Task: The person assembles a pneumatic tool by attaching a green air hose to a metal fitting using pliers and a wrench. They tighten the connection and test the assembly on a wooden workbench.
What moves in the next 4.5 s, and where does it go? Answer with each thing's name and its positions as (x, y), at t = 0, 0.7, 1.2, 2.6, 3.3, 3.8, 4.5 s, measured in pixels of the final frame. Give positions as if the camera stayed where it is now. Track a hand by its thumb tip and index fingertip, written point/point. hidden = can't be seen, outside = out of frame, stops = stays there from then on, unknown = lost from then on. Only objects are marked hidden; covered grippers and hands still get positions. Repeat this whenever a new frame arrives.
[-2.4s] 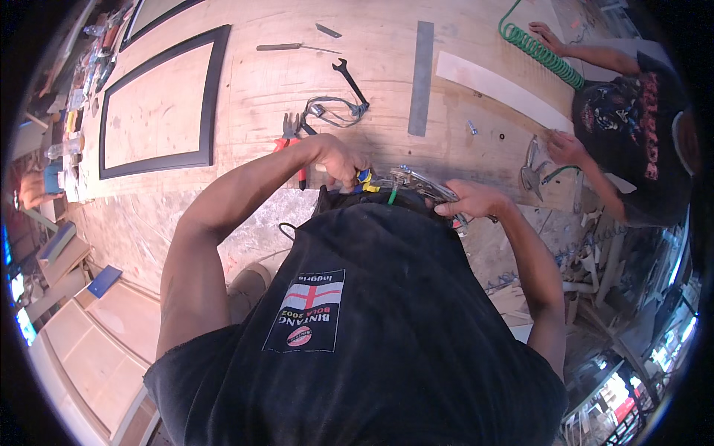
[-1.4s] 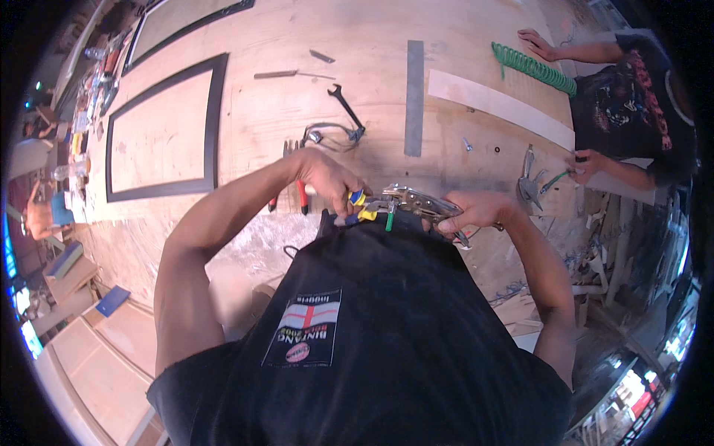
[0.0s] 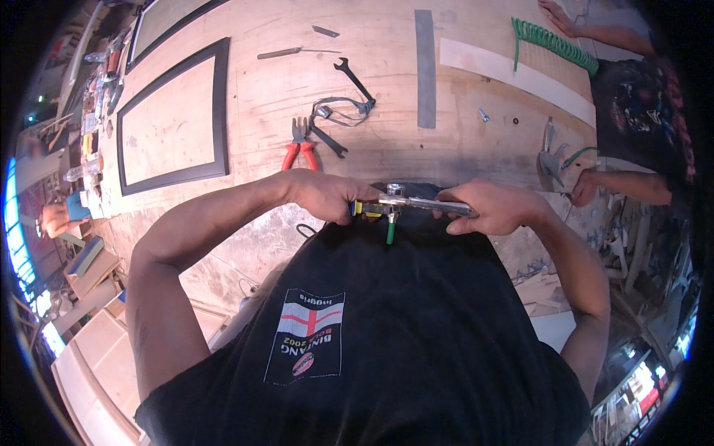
yellow and blue handled pliers: (364, 207) (368, 215) (369, 216) (367, 209) (364, 218) (366, 220) (371, 220)
silver locking pliers: (426, 205) (427, 213) (430, 217) (419, 208) (418, 216) (421, 221) (428, 224)
metal fitting with short green hose: (393, 211) (397, 217) (397, 218) (395, 212) (394, 220) (396, 222) (399, 225)
left hand: (343, 218)/(382, 205) (349, 219)/(386, 213) (347, 225)/(384, 218) (346, 215)/(378, 215) (348, 227)/(378, 227) stops
right hand: (450, 234)/(445, 216) (453, 235)/(445, 217) (457, 244)/(459, 229) (431, 233)/(412, 200) (442, 239)/(417, 212) (445, 239)/(423, 217) (456, 244)/(436, 227)

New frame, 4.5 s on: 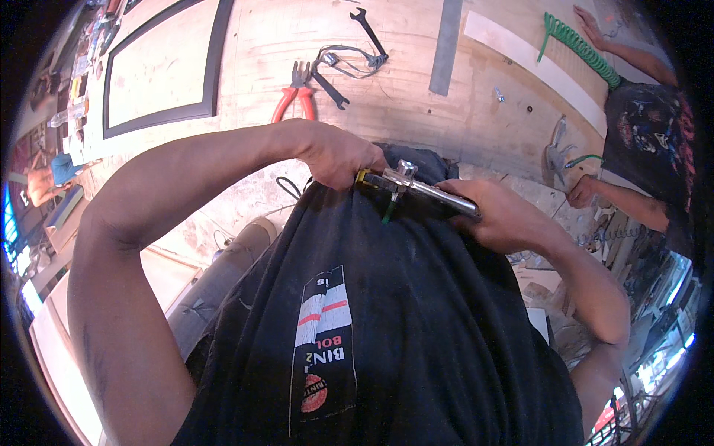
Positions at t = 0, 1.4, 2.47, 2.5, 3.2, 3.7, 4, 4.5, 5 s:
yellow and blue handled pliers: (367, 178) (356, 162) (359, 174) (361, 174) (364, 172) (353, 171) (356, 161) (354, 154) (356, 163)
silver locking pliers: (431, 192) (421, 166) (424, 181) (425, 182) (433, 184) (427, 178) (429, 167) (421, 150) (418, 166)
metal fitting with short green hose: (398, 187) (388, 170) (392, 181) (393, 182) (397, 181) (389, 175) (386, 165) (382, 155) (388, 168)
left hand: (340, 178)/(374, 186) (337, 165)/(369, 170) (338, 179)/(368, 184) (340, 181)/(370, 186) (342, 176)/(369, 182) (335, 178)/(370, 172) (336, 168)/(361, 167) (336, 164)/(358, 163) (337, 176)/(356, 175)
right hand: (458, 218)/(439, 196) (428, 194)/(403, 153) (443, 205)/(417, 176) (446, 207)/(419, 178) (458, 213)/(445, 189) (456, 208)/(441, 180) (440, 202)/(417, 161) (427, 183)/(419, 162) (430, 191)/(405, 162)

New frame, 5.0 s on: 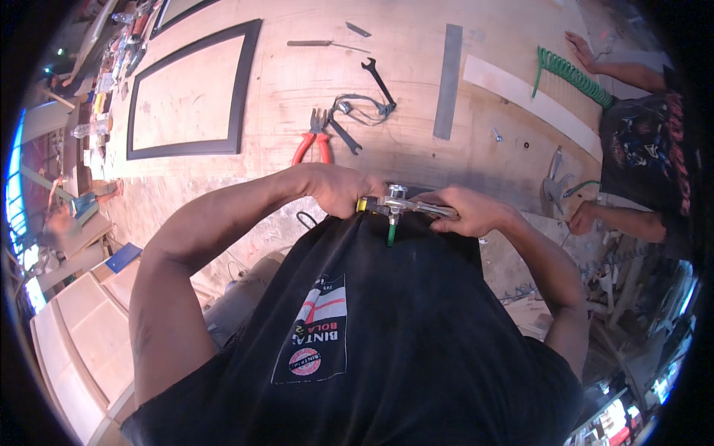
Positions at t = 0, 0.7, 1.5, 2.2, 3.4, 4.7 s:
yellow and blue handled pliers: (367, 205) (374, 219) (364, 131) (388, 151) stops
silver locking pliers: (421, 207) (432, 225) (439, 130) (468, 164) (482, 151) (482, 151)
metal fitting with short green hose: (395, 210) (408, 226) (418, 90) (423, 50) (442, 102) (349, 143)
left hand: (351, 216)/(367, 216) (357, 236)/(381, 231) (373, 129)/(381, 120) (426, 68)/(420, 43) (439, 113)/(437, 99) (350, 153)/(352, 151)
right hand: (433, 229)/(411, 205) (452, 247)/(433, 217) (432, 148)/(425, 138) (468, 176)/(475, 152) (451, 106)/(449, 102) (393, 143)/(397, 123)

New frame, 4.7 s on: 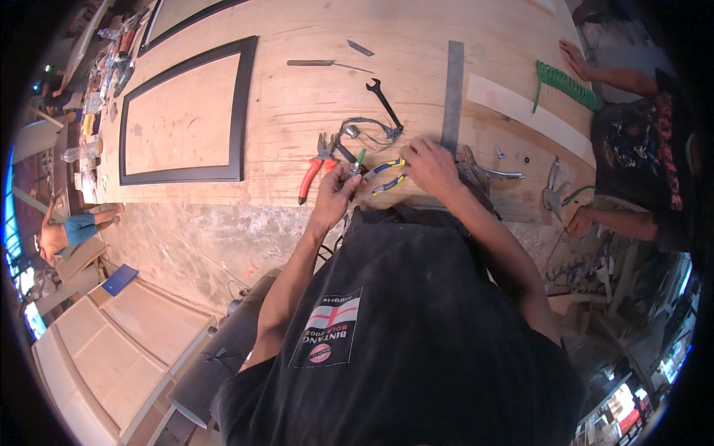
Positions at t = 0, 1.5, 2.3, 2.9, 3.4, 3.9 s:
yellow and blue handled pliers: (392, 173) (436, 172) (431, 179) (436, 182) stops
metal fitting with short green hose: (357, 167) (428, 137) (428, 142) (433, 152) stops
left hand: (359, 177)/(361, 174) (419, 145)/(415, 133) (420, 151)/(420, 141) (420, 161)/(421, 150) (422, 163)/(425, 149) (427, 163)/(428, 151)
right hand: (401, 166)/(404, 145) (431, 201)/(424, 182) (427, 212)/(422, 182) (432, 215)/(426, 185) (432, 214)/(429, 184) (432, 208)/(431, 194)

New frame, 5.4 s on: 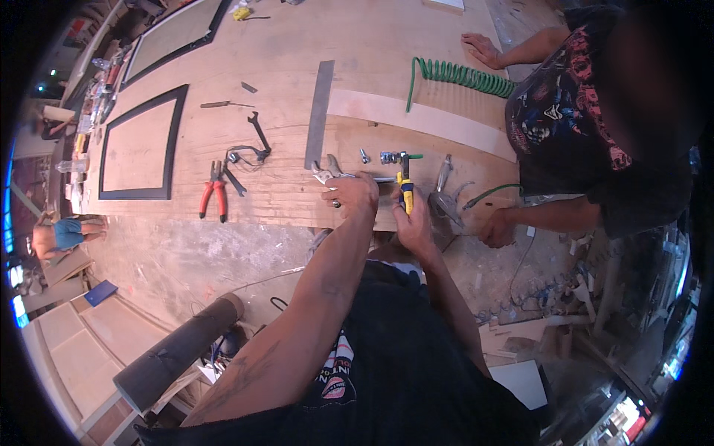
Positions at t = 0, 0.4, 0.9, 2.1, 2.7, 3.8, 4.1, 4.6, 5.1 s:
yellow and blue handled pliers: (406, 185) (396, 172) (384, 168) (355, 174) (351, 170) (334, 185) (337, 186) stops
silver locking pliers: (348, 177) (337, 190) (300, 185) (326, 209) (329, 196) (312, 191) stops
metal fitting with short green hose: (397, 157) (383, 145) (370, 136) (344, 141) (338, 137) (322, 152) (325, 152) stops
left hand: (363, 172)/(326, 186) (343, 187)/(338, 182) (304, 183)/(318, 176) (344, 254)/(352, 206) (338, 236)/(332, 196) (333, 216)/(324, 198) (333, 214)/(326, 195) (340, 214)/(334, 197) (338, 212)/(331, 200)
right hand: (397, 207)/(398, 195) (392, 193)/(392, 181) (377, 194)/(375, 180) (346, 198)/(349, 179) (341, 198)/(345, 181) (325, 213)/(327, 206) (327, 211)/(331, 201) (335, 212)/(339, 190) (335, 214)/(339, 192)

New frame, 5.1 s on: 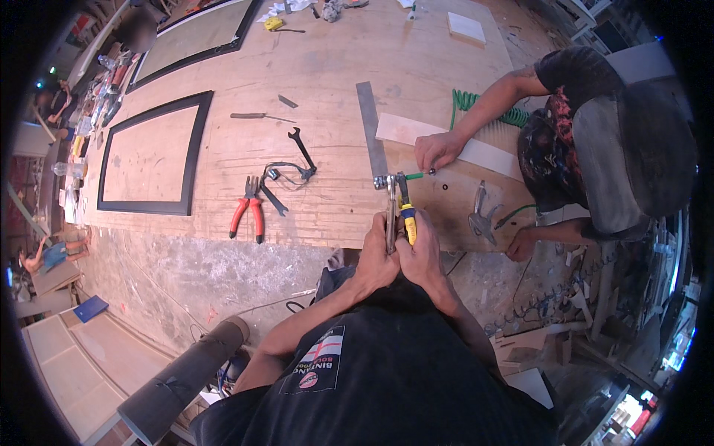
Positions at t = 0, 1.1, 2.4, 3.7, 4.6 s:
yellow and blue handled pliers: (407, 212) (406, 204) (401, 203) (414, 204) (390, 175)
silver locking pliers: (392, 217) (388, 213) (380, 213) (382, 221) (327, 232)
metal fitting with short green hose: (395, 180) (394, 172) (389, 170) (400, 179) (359, 207)
left hand: (402, 234)/(394, 223) (402, 233)/(396, 221) (384, 238)/(386, 208) (383, 267)/(394, 241) (313, 270)/(335, 253)
right hand: (402, 235)/(404, 215) (402, 230)/(402, 219) (399, 226)/(400, 213) (408, 213)/(415, 192) (398, 177)/(392, 173)

